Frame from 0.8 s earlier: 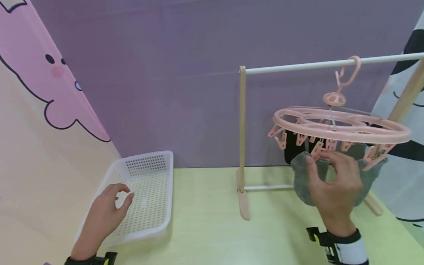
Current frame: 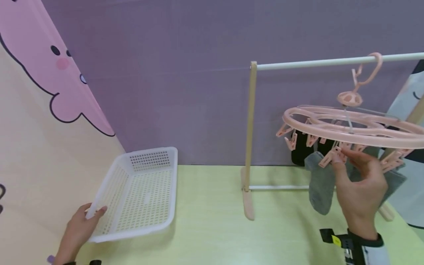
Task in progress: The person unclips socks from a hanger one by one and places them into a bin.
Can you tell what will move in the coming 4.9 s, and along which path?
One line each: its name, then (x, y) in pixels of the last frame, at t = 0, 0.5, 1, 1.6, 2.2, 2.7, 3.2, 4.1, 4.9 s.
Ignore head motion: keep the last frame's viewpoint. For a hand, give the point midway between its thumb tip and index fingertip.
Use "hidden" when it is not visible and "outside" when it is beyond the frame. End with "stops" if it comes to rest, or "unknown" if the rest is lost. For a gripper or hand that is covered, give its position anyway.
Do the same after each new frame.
white plastic basket: (139, 195) (139, 195) (141, 196) (147, 199) (163, 198) (174, 199) (188, 199) (205, 201) (209, 202)
left hand: (98, 204) (100, 210) (102, 211) (109, 212) (124, 209) (135, 208) (148, 208) (163, 209) (168, 209)
right hand: (341, 153) (334, 153) (332, 154) (330, 156) (333, 155) (333, 155) (331, 156) (328, 155) (325, 152)

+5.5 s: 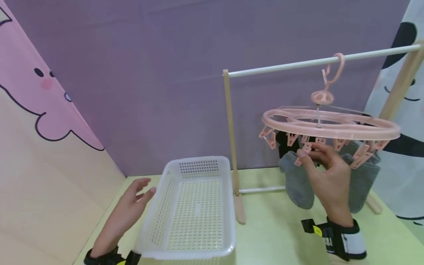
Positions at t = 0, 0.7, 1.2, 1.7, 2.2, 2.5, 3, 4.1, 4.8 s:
gray sock: (297, 182) (297, 182) (297, 182) (285, 179) (282, 181) (286, 183) (285, 188) (284, 188) (275, 188)
left hand: (155, 183) (233, 161) (275, 168) (287, 169) (284, 173) (287, 174) (287, 177) (286, 175) (276, 173)
right hand: (306, 149) (302, 151) (297, 151) (295, 147) (294, 147) (295, 149) (297, 151) (302, 148) (302, 147)

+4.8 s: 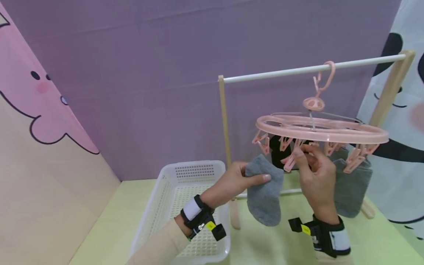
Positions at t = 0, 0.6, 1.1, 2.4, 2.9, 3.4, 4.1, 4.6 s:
gray sock: (265, 191) (252, 190) (230, 190) (208, 194) (210, 203) (209, 207) (208, 205) (206, 204)
left hand: (270, 177) (256, 177) (236, 179) (212, 184) (214, 192) (214, 194) (208, 193) (203, 191)

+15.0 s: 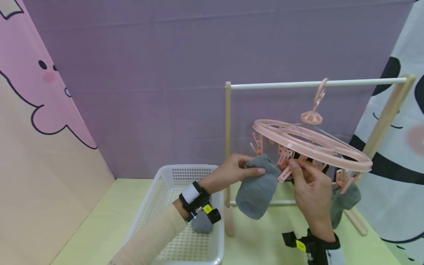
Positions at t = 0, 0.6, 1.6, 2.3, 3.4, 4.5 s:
gray sock: (258, 188) (233, 178) (196, 205) (185, 208) (177, 208) (177, 213)
left hand: (266, 171) (239, 159) (200, 190) (191, 192) (178, 191) (192, 183)

